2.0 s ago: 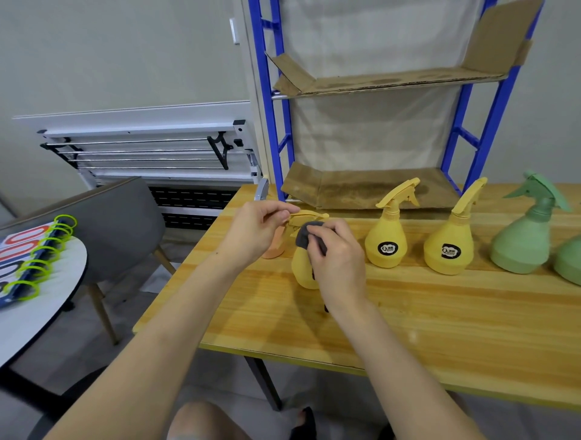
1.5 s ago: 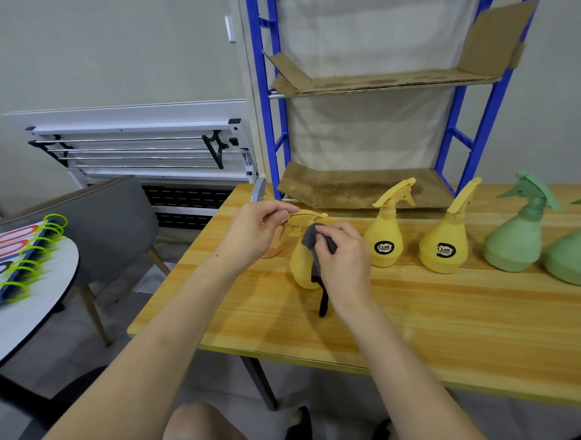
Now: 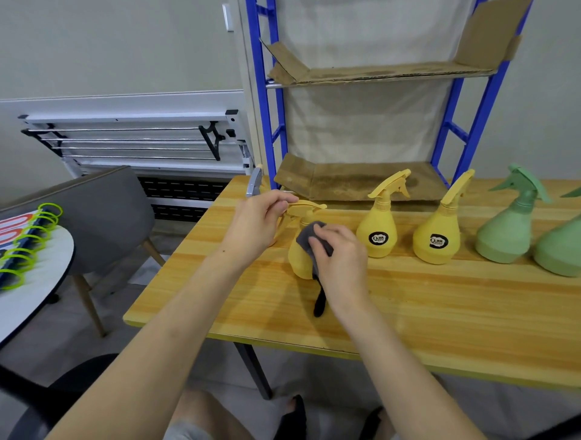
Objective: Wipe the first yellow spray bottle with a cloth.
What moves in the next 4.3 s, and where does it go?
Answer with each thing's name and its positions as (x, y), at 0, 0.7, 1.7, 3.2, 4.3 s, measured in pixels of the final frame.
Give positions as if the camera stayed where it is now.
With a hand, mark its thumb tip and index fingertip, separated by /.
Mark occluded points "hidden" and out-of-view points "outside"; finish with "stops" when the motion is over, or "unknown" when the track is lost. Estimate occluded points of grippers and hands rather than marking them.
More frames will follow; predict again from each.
dark gray cloth: (312, 243) (318, 243) (309, 245) (315, 268) (316, 273)
left hand: (282, 201)/(296, 199) (280, 200)/(295, 196) (291, 202)/(301, 202) (297, 228)/(285, 224) (287, 229)/(286, 239)
right hand: (313, 239)/(315, 227) (320, 240)/(323, 224) (313, 234)/(310, 224) (316, 261)/(310, 248) (318, 263)/(312, 252)

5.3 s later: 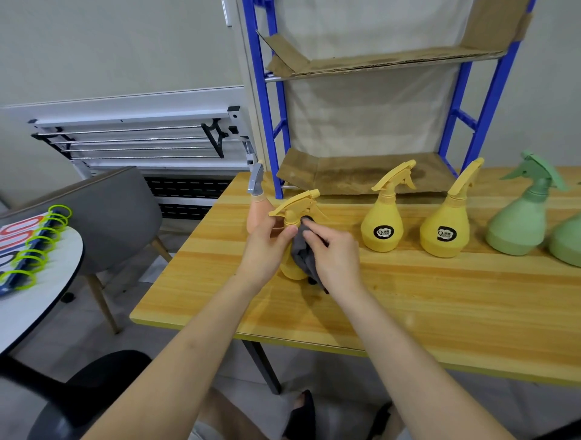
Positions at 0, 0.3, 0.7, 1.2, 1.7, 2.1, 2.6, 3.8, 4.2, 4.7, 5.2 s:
dark gray cloth: (305, 253) (311, 261) (313, 262) (323, 268) (316, 263) (310, 255) (317, 271) (324, 276) (323, 268) (323, 271) (320, 277)
left hand: (293, 225)/(295, 219) (294, 225)/(292, 229) (288, 224)/(285, 230) (289, 231)/(287, 223) (290, 242)/(289, 225) (285, 240)/(285, 227) (288, 253)/(282, 229) (300, 244)/(296, 234) (292, 249)/(281, 231) (298, 246)/(291, 238) (289, 246)/(280, 228)
right hand: (308, 233)/(304, 220) (309, 248)/(313, 227) (314, 250)/(310, 236) (321, 256)/(315, 261) (316, 251)/(310, 230) (308, 235)/(301, 219) (316, 256)/(311, 240) (320, 279)/(318, 274) (324, 274)/(319, 269) (321, 274)/(316, 260) (318, 283)/(315, 267)

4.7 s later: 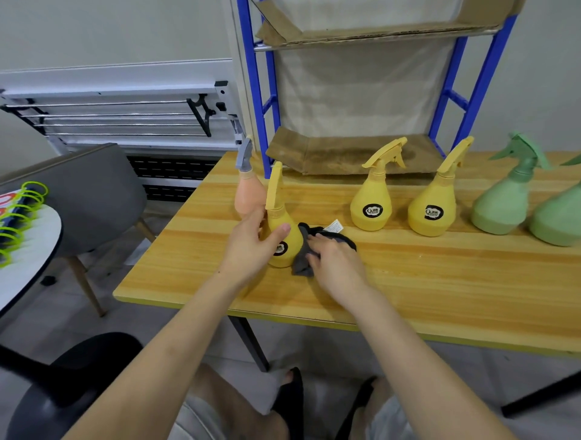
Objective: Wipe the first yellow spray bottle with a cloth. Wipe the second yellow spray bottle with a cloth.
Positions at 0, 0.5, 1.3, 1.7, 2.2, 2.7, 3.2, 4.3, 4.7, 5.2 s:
yellow spray bottle: (281, 227) (278, 226) (276, 225) (278, 227) (276, 231) (276, 233) (276, 223) (300, 189) (303, 173) (303, 173)
dark gray cloth: (312, 249) (309, 254) (309, 250) (307, 256) (310, 248) (308, 254) (309, 252) (345, 229) (390, 208) (425, 207)
left hand: (287, 223)/(280, 215) (278, 223)/(270, 205) (273, 219)/(270, 210) (283, 228)/(271, 208) (277, 225)/(276, 212) (278, 230)/(274, 212) (270, 223)/(270, 207) (295, 194)/(284, 178) (318, 178)/(315, 174) (372, 162)/(372, 156)
right hand: (311, 252)/(306, 238) (307, 260)/(304, 245) (307, 258)/(303, 247) (305, 262)/(301, 246) (307, 257)/(301, 237) (305, 261)/(300, 245) (305, 260)/(301, 238) (352, 225)/(347, 210) (399, 206)/(394, 190) (434, 202)/(433, 182)

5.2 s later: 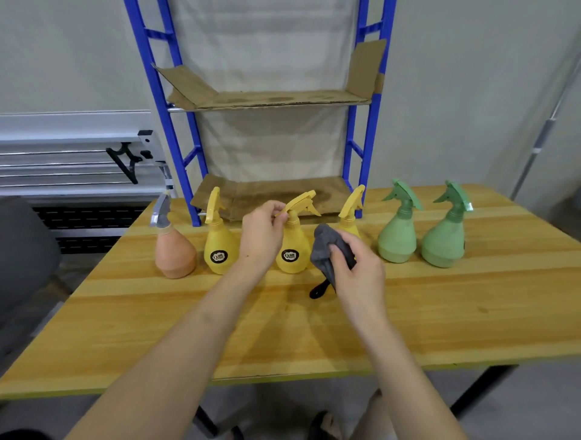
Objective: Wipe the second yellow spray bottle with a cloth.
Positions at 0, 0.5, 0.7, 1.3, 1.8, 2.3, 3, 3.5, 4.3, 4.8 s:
yellow spray bottle: (293, 239) (265, 265) (261, 267) (258, 268) (255, 269) (258, 267) (261, 268) (262, 268) (254, 265) (249, 267)
dark gray cloth: (328, 252) (291, 254) (283, 248) (269, 255) (261, 254) (269, 252) (272, 244) (286, 243) (288, 273) (278, 270)
left hand: (284, 212)/(284, 206) (253, 235)/(260, 220) (249, 236)/(258, 220) (245, 240)/(256, 219) (243, 240)/(257, 220) (242, 239)/(255, 219) (243, 239)/(257, 222) (244, 237)/(257, 222) (240, 230)/(250, 221) (252, 226)/(251, 216)
right hand: (334, 247)/(331, 230) (298, 253)/(301, 236) (292, 245)/(291, 232) (274, 250)/(272, 237) (266, 249)/(262, 233) (277, 245)/(274, 231) (280, 240)/(277, 225) (294, 233)/(292, 220) (292, 252)/(282, 260) (282, 252)/(270, 242)

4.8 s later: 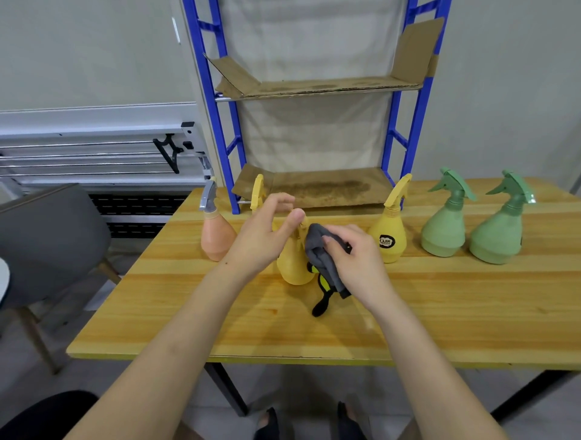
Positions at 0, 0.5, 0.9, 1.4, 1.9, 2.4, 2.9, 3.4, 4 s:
yellow spray bottle: (294, 251) (297, 249) (297, 247) (300, 248) (300, 248) (303, 249) (304, 250) (309, 250) (309, 250)
dark gray cloth: (323, 256) (308, 240) (312, 244) (310, 253) (312, 242) (310, 242) (299, 231) (304, 228) (311, 232)
left hand: (300, 210)/(297, 201) (291, 217)/(298, 211) (298, 210)/(298, 204) (281, 203)/(290, 200) (279, 203)/(290, 204) (282, 205)/(293, 204) (281, 206)/(294, 207) (288, 207)/(297, 207) (289, 207)/(298, 209)
right hand: (327, 238)/(315, 228) (315, 226)/(306, 213) (320, 236)/(315, 222) (316, 247)/(312, 236) (317, 234)/(314, 223) (317, 234)/(314, 222) (305, 224)/(303, 209) (314, 211)/(302, 209) (318, 218)/(310, 204)

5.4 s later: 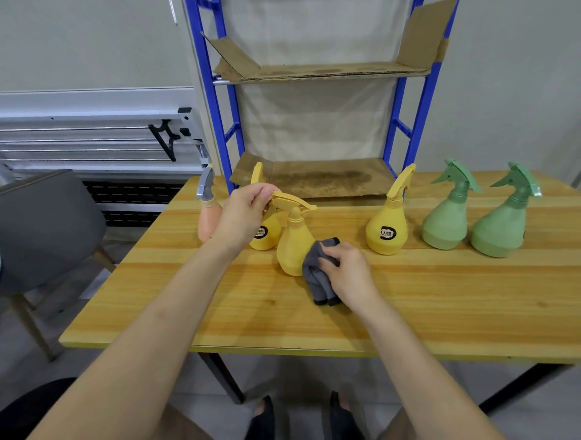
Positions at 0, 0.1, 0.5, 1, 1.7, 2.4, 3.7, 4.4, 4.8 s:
yellow spray bottle: (295, 240) (296, 240) (293, 240) (294, 241) (291, 248) (289, 249) (277, 254) stops
dark gray cloth: (319, 271) (320, 272) (323, 264) (316, 262) (307, 258) (301, 258) (296, 269) (302, 274) (299, 265)
left hand: (267, 188)/(281, 195) (267, 188)/(280, 191) (271, 226)/(270, 217) (283, 231)/(281, 219) (283, 234)/(283, 223) (286, 234)/(284, 224) (276, 244)/(269, 231) (277, 241)/(269, 227) (275, 243)/(273, 227)
right hand: (319, 258)/(316, 250) (321, 262)/(319, 251) (329, 254)/(327, 240) (317, 252)/(317, 261) (303, 245)/(303, 229) (296, 245)/(300, 223) (296, 248)/(293, 233) (300, 267)/(303, 245) (301, 252)/(294, 240)

